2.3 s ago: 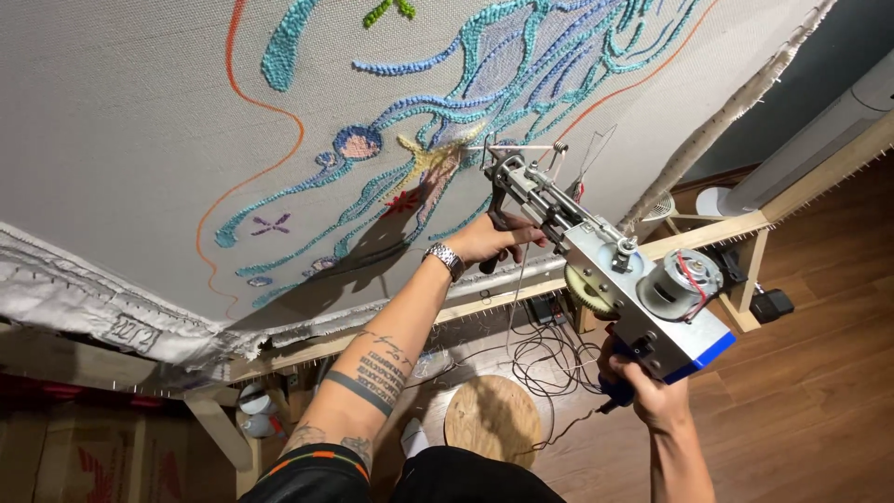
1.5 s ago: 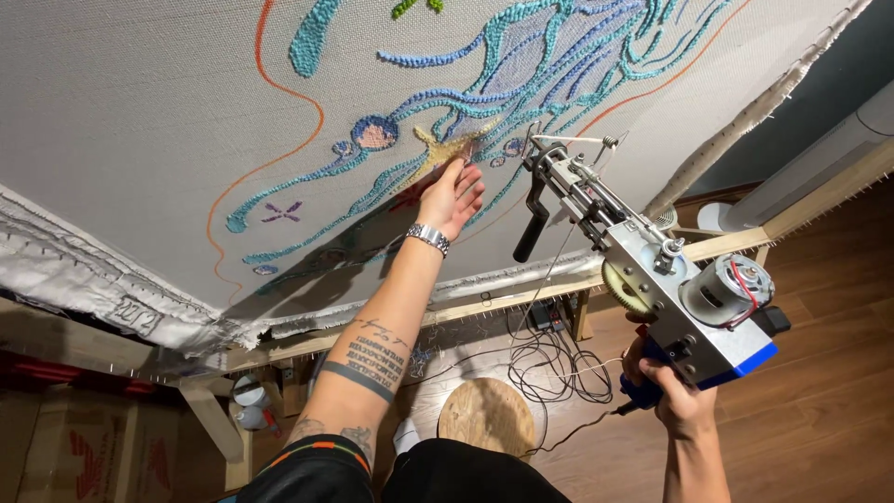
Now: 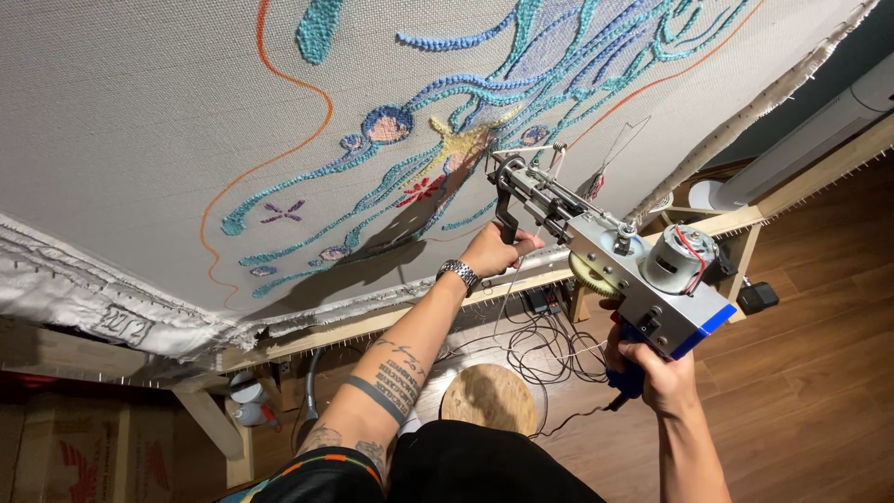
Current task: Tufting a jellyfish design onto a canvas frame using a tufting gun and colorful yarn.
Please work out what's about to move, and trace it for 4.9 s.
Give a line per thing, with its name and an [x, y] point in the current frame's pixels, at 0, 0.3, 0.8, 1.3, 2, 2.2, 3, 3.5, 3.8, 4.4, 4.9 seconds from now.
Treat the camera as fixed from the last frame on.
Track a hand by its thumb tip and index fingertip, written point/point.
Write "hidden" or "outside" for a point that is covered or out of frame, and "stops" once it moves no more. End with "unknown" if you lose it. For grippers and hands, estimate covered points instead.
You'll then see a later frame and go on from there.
silver and blue tufting gun: [626, 271] [627, 271] [591, 249] [553, 250] [541, 245] [543, 247] [549, 247] [625, 269] [657, 280] [646, 275] [639, 271]
left hand: [536, 242]/[541, 251] [535, 246]/[533, 255] [526, 222]/[523, 212] [465, 195]/[448, 203] [465, 179]/[436, 193] [466, 174]/[427, 193] [469, 173]/[438, 184] [551, 225]/[551, 225] [572, 228]/[571, 238] [555, 246]/[565, 243] [541, 257]/[541, 257]
right hand: [622, 345]/[615, 320] [620, 341]/[612, 318] [585, 325]/[593, 309] [539, 320]/[559, 307] [519, 319]/[535, 307] [529, 319]/[537, 304] [533, 321]/[543, 303] [614, 349]/[621, 325] [636, 362]/[638, 335] [637, 359]/[628, 329] [627, 350]/[621, 328]

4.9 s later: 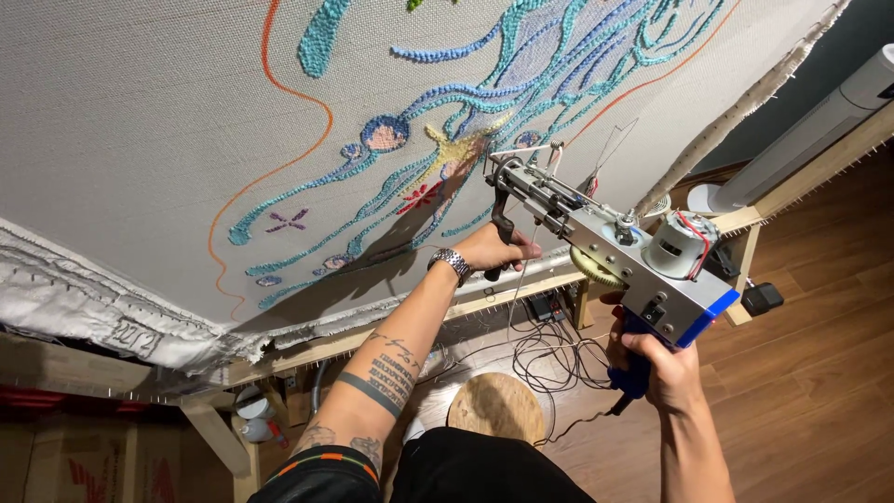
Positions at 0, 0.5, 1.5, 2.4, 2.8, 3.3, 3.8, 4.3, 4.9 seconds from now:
silver and blue tufting gun: [631, 263] [622, 257] [546, 239] [541, 245] [548, 245] [571, 250] [632, 263] [675, 267] [667, 258]
left hand: [537, 254]/[537, 255] [538, 252]/[537, 245] [468, 197]/[443, 208] [466, 174]/[422, 194] [466, 174]/[424, 194] [495, 193]/[480, 201] [551, 223]/[551, 233] [572, 227]/[579, 232] [555, 229]/[565, 229]
right hand: [623, 339]/[617, 318] [614, 329]/[613, 318] [530, 310]/[541, 296] [529, 314]/[536, 300] [534, 317]/[541, 301] [558, 324]/[566, 315] [632, 346]/[628, 315] [671, 350]/[657, 317] [677, 338]/[647, 306]

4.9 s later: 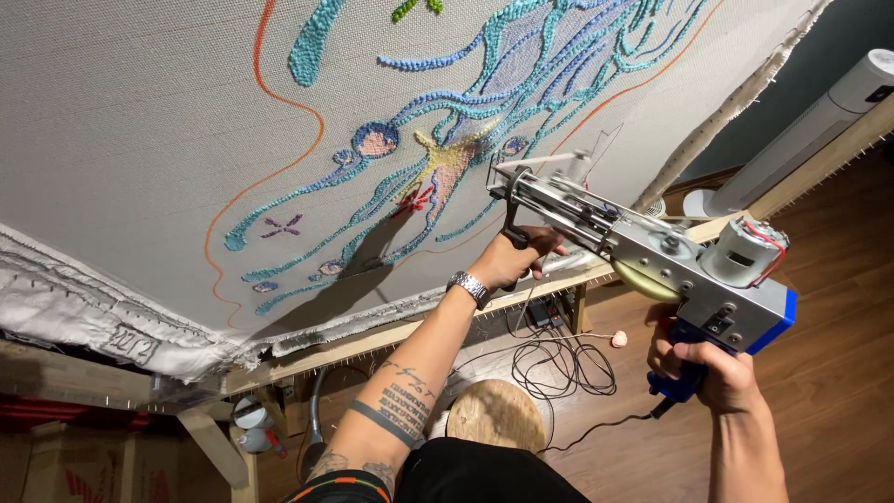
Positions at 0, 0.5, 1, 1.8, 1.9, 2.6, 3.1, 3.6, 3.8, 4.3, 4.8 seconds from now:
silver and blue tufting gun: [670, 268] [675, 275] [671, 271] [644, 262] [639, 263] [635, 259] [633, 254] [589, 240] [532, 253] stops
left hand: [557, 240]/[566, 239] [560, 239]/[568, 245] [561, 238]/[568, 245] [549, 251]/[553, 245] [550, 246]/[550, 243] [547, 242]/[545, 239] [545, 238]/[544, 235] [524, 222]/[520, 218] [478, 222]/[479, 215] [462, 200]/[430, 197] [461, 187]/[425, 184]
right hand: [682, 350]/[650, 317] [683, 352]/[653, 320] [680, 348]/[650, 322] [645, 346]/[625, 314] [633, 342]/[624, 325] [626, 334]/[621, 324] [623, 330]/[619, 320] [584, 316]/[596, 284] [572, 334]/[571, 310] [525, 324]/[538, 315] [527, 324]/[527, 331]

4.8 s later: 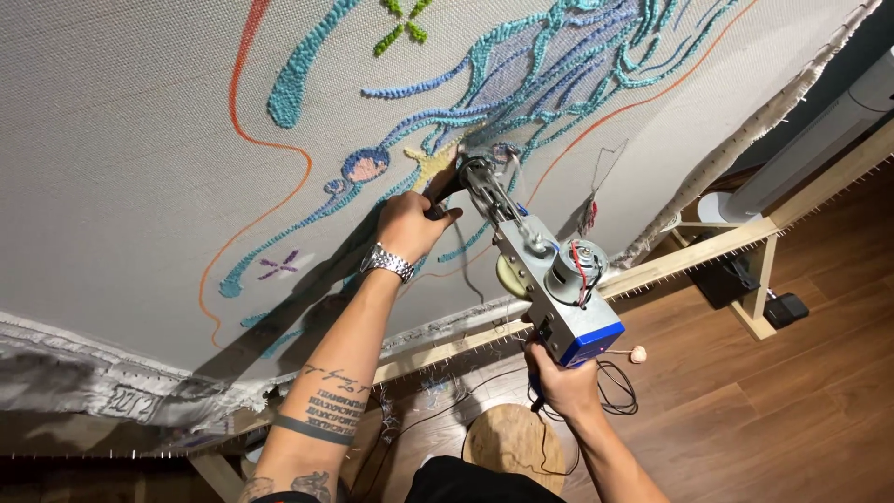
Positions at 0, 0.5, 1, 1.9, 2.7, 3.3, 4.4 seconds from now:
silver and blue tufting gun: [542, 274] [545, 275] [573, 280] [684, 300] [648, 296] [626, 287] [545, 281]
left hand: [461, 210]/[426, 208] [460, 208]/[430, 217] [494, 223]/[470, 236] [576, 257]/[583, 263] [554, 267]/[561, 273] [548, 264]/[544, 265] [466, 223]/[444, 235]
right hand: [532, 346]/[533, 353] [538, 346]/[546, 325] [564, 357]/[573, 348] [680, 390]/[665, 358] [653, 383]/[639, 356] [623, 372]/[619, 356] [542, 356]/[554, 351]

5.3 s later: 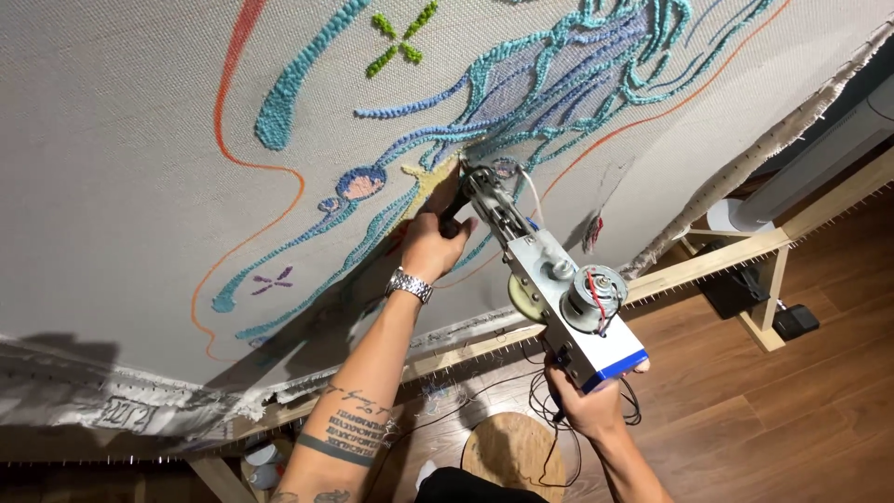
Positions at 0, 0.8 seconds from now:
silver and blue tufting gun: [555, 293] [610, 305]
left hand: [476, 219]/[447, 238] [531, 255]/[535, 241]
right hand: [552, 374]/[553, 365] [609, 390]/[607, 365]

